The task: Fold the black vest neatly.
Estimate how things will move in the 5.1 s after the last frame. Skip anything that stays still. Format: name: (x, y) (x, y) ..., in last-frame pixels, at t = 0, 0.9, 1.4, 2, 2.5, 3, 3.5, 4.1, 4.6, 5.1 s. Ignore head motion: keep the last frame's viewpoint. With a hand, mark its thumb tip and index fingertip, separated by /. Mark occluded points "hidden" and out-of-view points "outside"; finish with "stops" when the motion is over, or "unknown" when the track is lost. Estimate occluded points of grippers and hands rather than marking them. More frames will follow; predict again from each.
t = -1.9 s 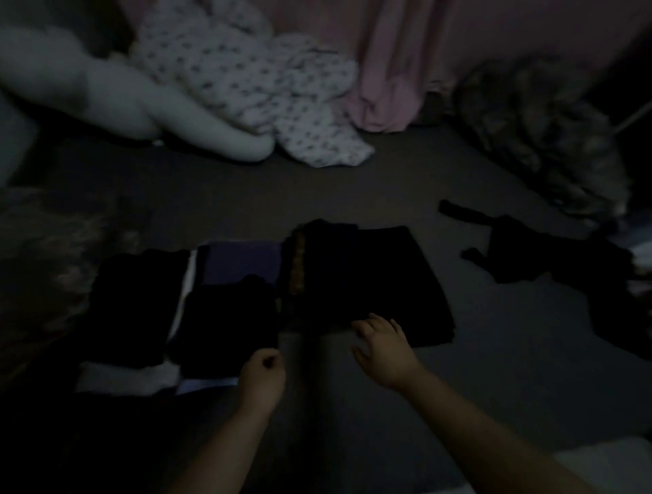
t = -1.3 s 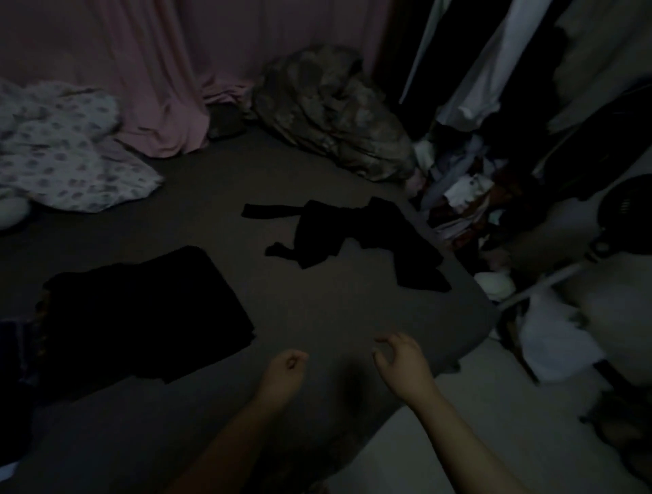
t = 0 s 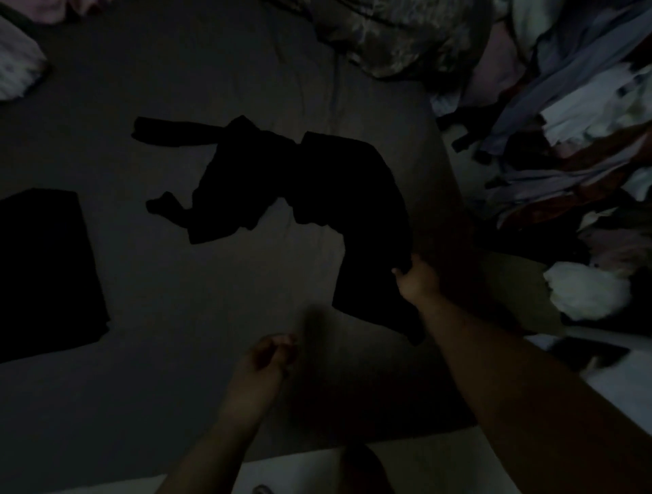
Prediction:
black sleeveless buttoned vest: (365, 224) (132, 358) (59, 442) (148, 413) (52, 438) outside hidden hidden hidden hidden
left hand: (286, 346)/(300, 343) (117, 444)/(152, 384) (3, 375)/(75, 376) outside/(115, 433) outside/(18, 304) outside unknown
right hand: (393, 269)/(404, 260) (111, 373)/(151, 365) (86, 439)/(48, 475) (156, 317)/(161, 340) (11, 480)/(79, 426) unknown

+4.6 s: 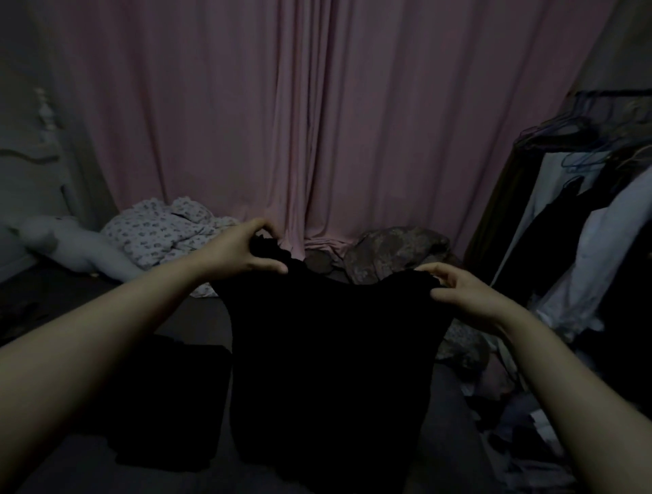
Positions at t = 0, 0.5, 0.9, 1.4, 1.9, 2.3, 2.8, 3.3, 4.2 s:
black sleeveless buttoned vest: (331, 377) (316, 411) (314, 410) (314, 399) (317, 421) (311, 441) (313, 438) (315, 439) hidden
left hand: (287, 270)/(277, 241) (246, 324)/(259, 303) (259, 310)/(267, 305) (290, 311)/(289, 307) (304, 390)/(301, 371) outside/(348, 490) outside outside unknown
right hand: (421, 300)/(409, 277) (433, 338)/(415, 329) (408, 319)/(396, 315) (373, 317)/(371, 315) (357, 381)/(356, 375) (389, 484)/(409, 476) outside outside unknown

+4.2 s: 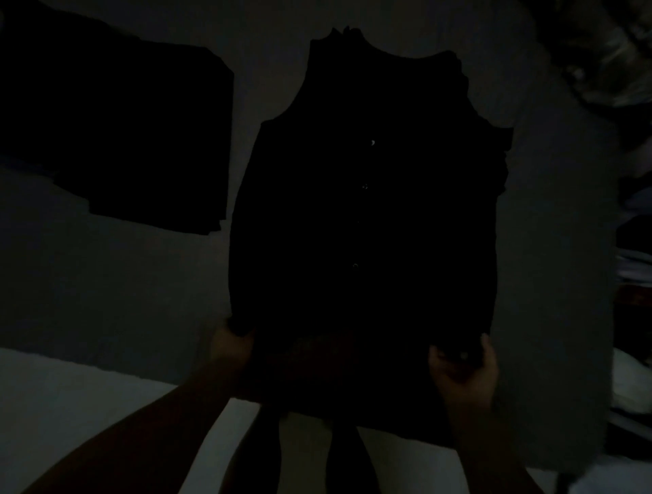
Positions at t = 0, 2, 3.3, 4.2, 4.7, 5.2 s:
black sleeveless buttoned vest: hidden (366, 210) (306, 219) (322, 182) (348, 173) (340, 168)

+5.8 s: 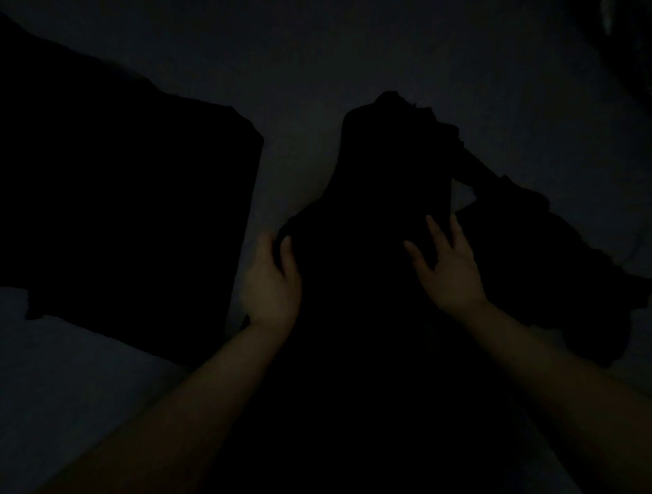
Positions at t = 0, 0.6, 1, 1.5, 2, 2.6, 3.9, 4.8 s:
black sleeveless buttoned vest: (362, 295) (375, 289) (396, 283) (368, 301) (339, 333) (353, 310) (315, 446) outside
left hand: (285, 243)/(278, 242) (323, 247)/(301, 221) (379, 241)/(366, 201) (309, 235)/(304, 215) (339, 317)/(307, 299) (331, 257)/(326, 199) (270, 397)/(266, 334) outside
right hand: (408, 245)/(431, 214) (415, 143)/(439, 147) (440, 143)/(434, 152) (425, 180)/(419, 163) (379, 360)/(365, 333) (382, 265)/(399, 229) (363, 407)/(382, 349) outside

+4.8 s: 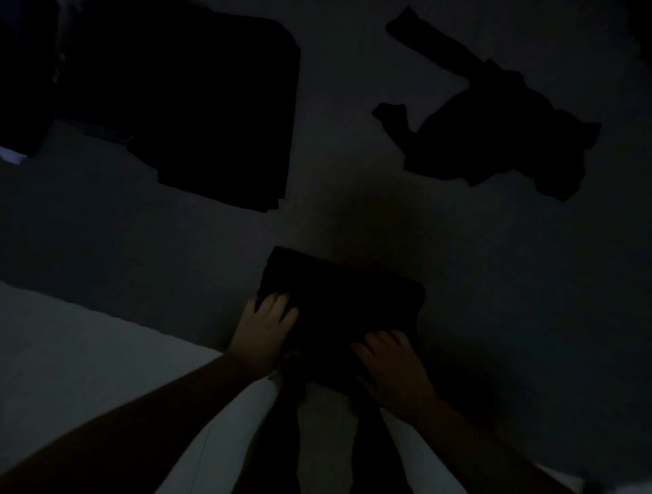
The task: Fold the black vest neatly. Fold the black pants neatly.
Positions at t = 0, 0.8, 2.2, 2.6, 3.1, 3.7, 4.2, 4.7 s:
black sleeveless buttoned vest: (341, 311) (337, 315) outside outside outside outside outside outside
left hand: (297, 351)/(291, 311) (299, 297)/(284, 293) outside outside outside outside outside (9, 240)/(40, 222)
right hand: (357, 373)/(355, 343) (380, 336)/(395, 309) outside outside outside outside outside (50, 256)/(73, 243)

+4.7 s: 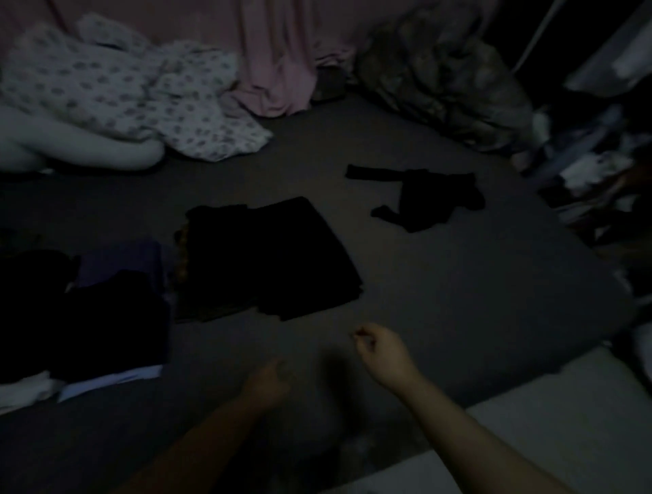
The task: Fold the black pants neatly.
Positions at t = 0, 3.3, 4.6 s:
black garment with long straps: (433, 197) (575, 240) (650, 123)
left hand: (290, 374)/(284, 361) (513, 245)/(503, 242) (593, 57)/(570, 44)
right hand: (357, 341)/(350, 335) (595, 249)/(589, 252) outside

